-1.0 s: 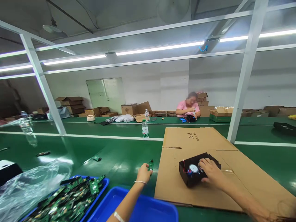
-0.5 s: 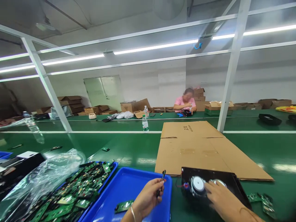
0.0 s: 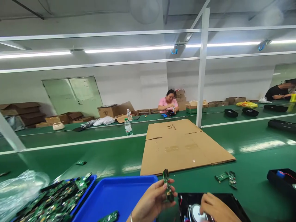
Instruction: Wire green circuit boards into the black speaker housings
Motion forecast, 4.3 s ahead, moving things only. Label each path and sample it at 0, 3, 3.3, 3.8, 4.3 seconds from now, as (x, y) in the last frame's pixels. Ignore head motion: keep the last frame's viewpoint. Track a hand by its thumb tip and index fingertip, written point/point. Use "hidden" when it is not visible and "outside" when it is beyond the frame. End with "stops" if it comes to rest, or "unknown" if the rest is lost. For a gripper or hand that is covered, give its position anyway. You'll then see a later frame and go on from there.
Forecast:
black speaker housing: (208, 211) (215, 218) stops
green circuit board: (168, 186) hidden (188, 204) (191, 205) (192, 210)
right hand: (196, 218)/(202, 221) (215, 216)/(205, 217) outside (202, 203)/(201, 210) (204, 210)/(206, 220)

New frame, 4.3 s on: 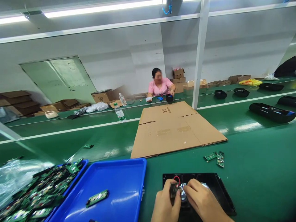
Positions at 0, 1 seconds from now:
left hand: (176, 191)/(179, 185) (179, 197)/(182, 189)
right hand: (186, 191)/(186, 198) (184, 193)/(182, 193)

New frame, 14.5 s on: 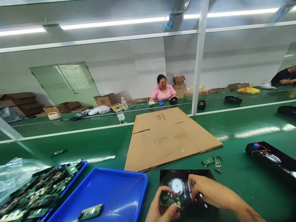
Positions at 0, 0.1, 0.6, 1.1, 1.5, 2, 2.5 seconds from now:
green circuit board: (171, 200) (169, 195) (170, 187) (172, 189) (174, 191) (176, 188) (174, 186)
left hand: (176, 202)/(171, 193) (175, 196)/(169, 188) (173, 186)/(172, 180) (174, 188)/(176, 182) (174, 192)/(179, 183) (174, 192)/(179, 185) (175, 186)/(174, 178)
right hand: (204, 199)/(192, 204) (198, 195)/(190, 201) (181, 186)/(181, 189) (183, 187)/(182, 191) (185, 186)/(183, 192) (184, 187)/(177, 183) (188, 179)/(188, 178)

